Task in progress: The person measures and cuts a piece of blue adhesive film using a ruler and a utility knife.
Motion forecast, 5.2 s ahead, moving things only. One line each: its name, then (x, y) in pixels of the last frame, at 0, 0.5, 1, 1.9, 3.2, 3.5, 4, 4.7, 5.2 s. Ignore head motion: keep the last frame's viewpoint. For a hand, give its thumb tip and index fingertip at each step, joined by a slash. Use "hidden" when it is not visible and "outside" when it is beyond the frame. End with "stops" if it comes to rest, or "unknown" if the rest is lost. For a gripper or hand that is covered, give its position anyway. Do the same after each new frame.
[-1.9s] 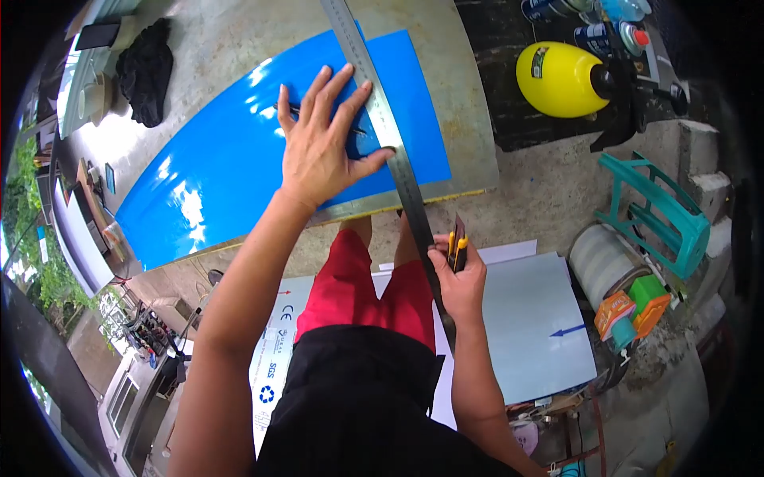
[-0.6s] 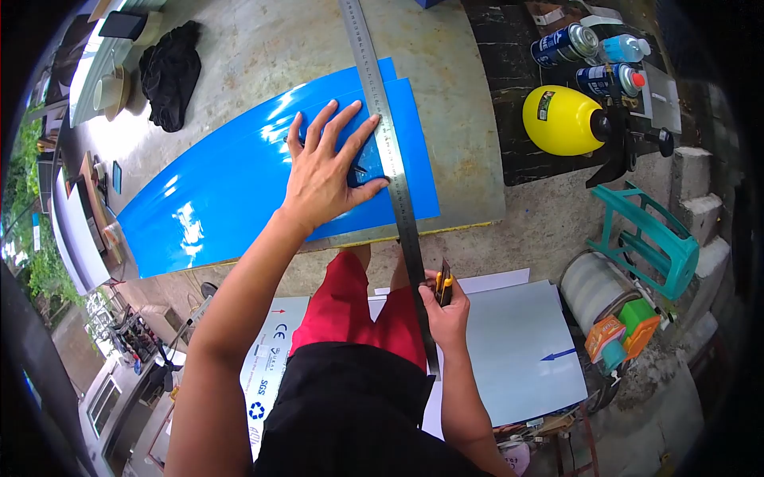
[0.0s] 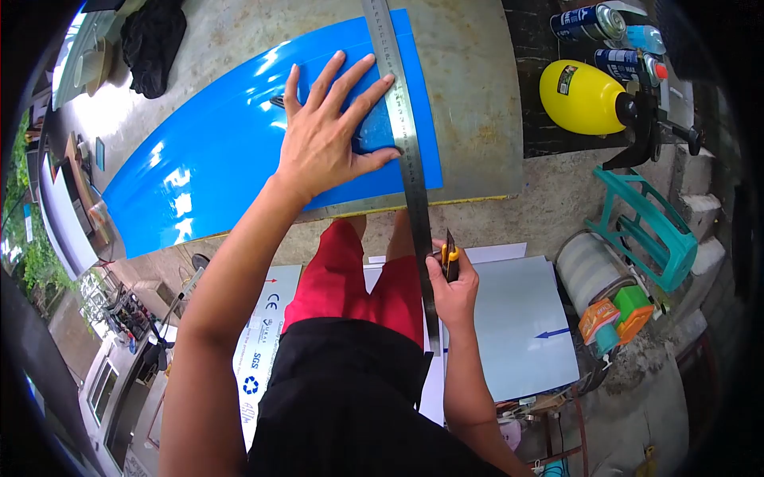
long steel ruler: (411, 165) (404, 169) (402, 174) (400, 167) (401, 171) (399, 163) (399, 157) (397, 150) (394, 139)
yellow and black utility knife: (450, 259) (442, 259) (440, 257) (427, 228) stops
left hand: (396, 152)/(391, 79) (396, 150)/(384, 79) (392, 147)/(382, 80) (397, 152)/(381, 81) (396, 170)/(379, 81) (397, 169)/(375, 79) (396, 169)/(374, 81) (397, 169)/(377, 79) (400, 169)/(384, 80)
right hand: (429, 258)/(435, 244) (423, 258)/(429, 242) (424, 258)/(433, 238) (429, 250)/(436, 207) stops

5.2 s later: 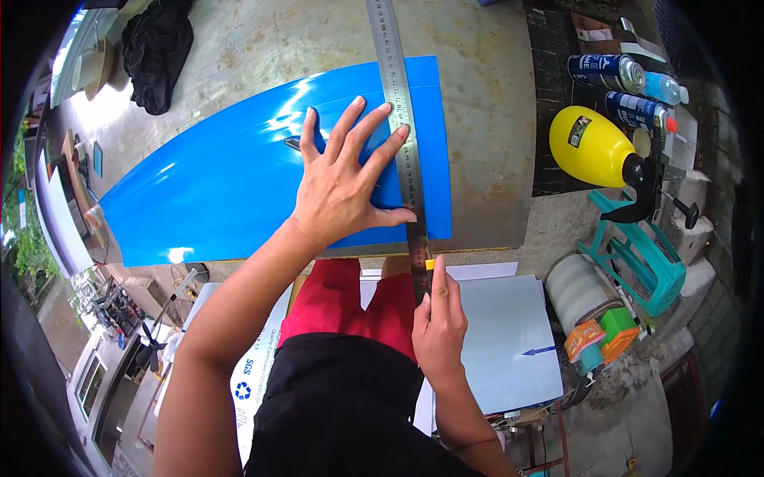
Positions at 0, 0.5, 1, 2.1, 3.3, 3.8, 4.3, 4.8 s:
long steel ruler: (411, 193) (410, 188) (409, 183) (415, 218) (414, 216) (411, 186) (409, 175) (409, 174)
yellow and black utility knife: (431, 274) (431, 275) (431, 276) (430, 271) (440, 283) (424, 146) (422, 139) (422, 137)
right hand: (432, 300)/(444, 255) (433, 299)/(443, 255) (430, 299)/(443, 255) (428, 300)/(444, 255) (434, 308)/(452, 263) (419, 185)/(433, 121) (416, 177)/(427, 113) (411, 175)/(427, 110)

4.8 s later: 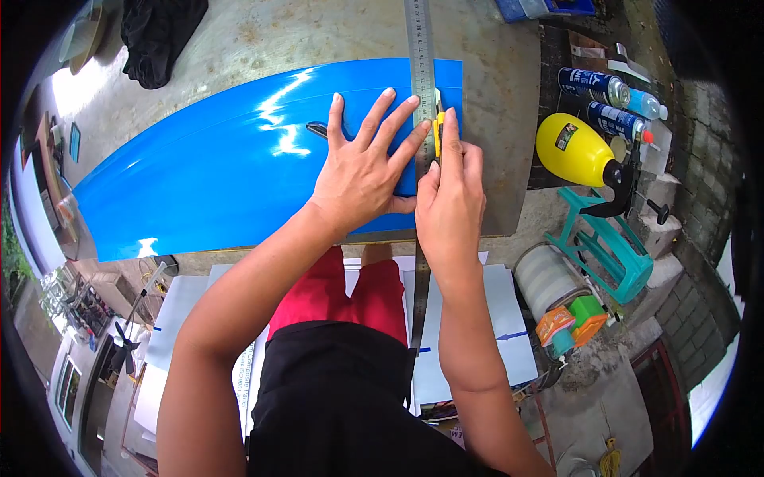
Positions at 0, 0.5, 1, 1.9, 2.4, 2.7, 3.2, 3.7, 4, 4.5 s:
long steel ruler: (426, 166) (425, 165) (426, 166) (414, 164) (396, 97) (397, 90) (384, 100) (371, 108) (369, 108) (404, 90)
yellow and black utility knife: (439, 132) (439, 134) (439, 145) (501, 188) stops
right hand: (431, 167)/(455, 111) (431, 171)/(455, 113) (431, 185)/(455, 123) (485, 202)/(520, 171) (422, 282)/(439, 271) (417, 282)/(427, 274) (410, 284)/(420, 277) (411, 280)/(422, 278) (412, 281)/(422, 280) (433, 300)/(440, 301)

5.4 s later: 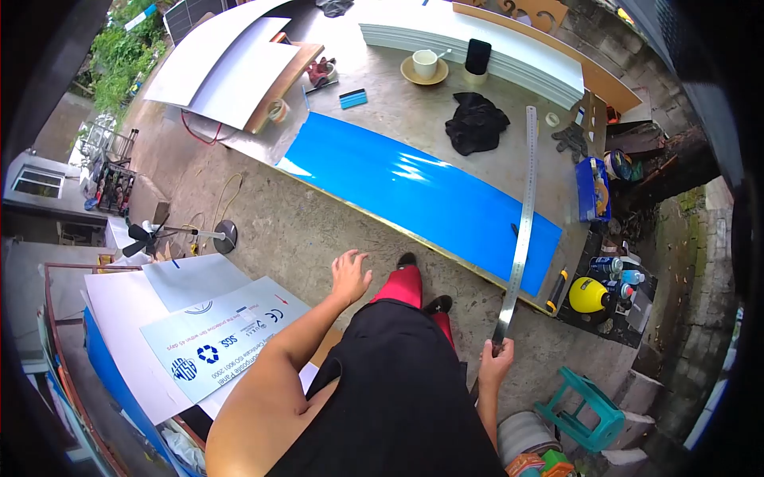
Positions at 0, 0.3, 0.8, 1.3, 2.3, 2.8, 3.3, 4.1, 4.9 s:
long steel ruler: (526, 221) (519, 207) (447, 186) (437, 169) (345, 166) (351, 209) (352, 201) (301, 161) (314, 173)
yellow and black utility knife: (557, 290) (557, 290) (557, 290) (557, 290) (557, 290) (557, 290) (564, 295) (290, 208) (296, 213)
left hand: (370, 274)/(364, 255) (345, 257)/(338, 243) (282, 185)/(280, 183) (285, 170)/(284, 168) (333, 176)/(346, 176) (354, 186)/(357, 190) (357, 190)/(359, 195) (303, 165)/(305, 172) (315, 165)/(328, 141)
right hand: (489, 341)/(495, 342) (472, 340)/(478, 343) (382, 330)/(390, 334) (372, 309)/(377, 313) (333, 274)/(343, 272) (518, 284)/(526, 284) (557, 304)/(570, 303) (284, 208)/(295, 205) (290, 209)/(301, 210)

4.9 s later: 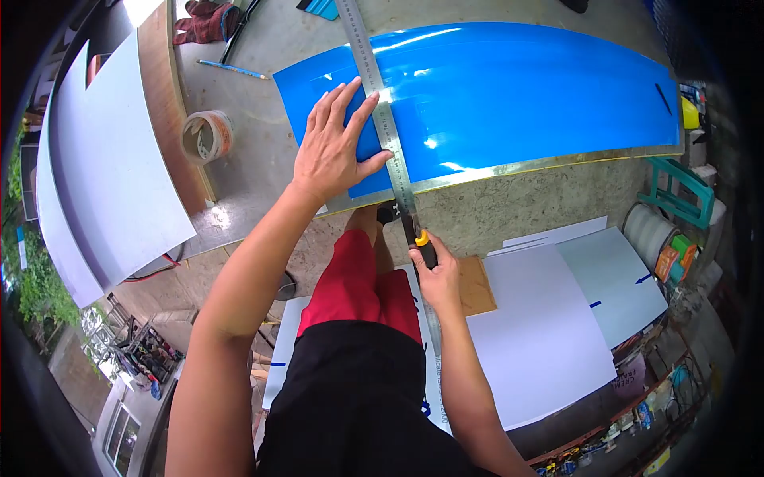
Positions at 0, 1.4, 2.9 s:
yellow and black utility knife: (424, 246) (442, 212) (442, 194)
right hand: (410, 249)/(421, 232) (419, 214)/(419, 214) (417, 197)/(421, 205)

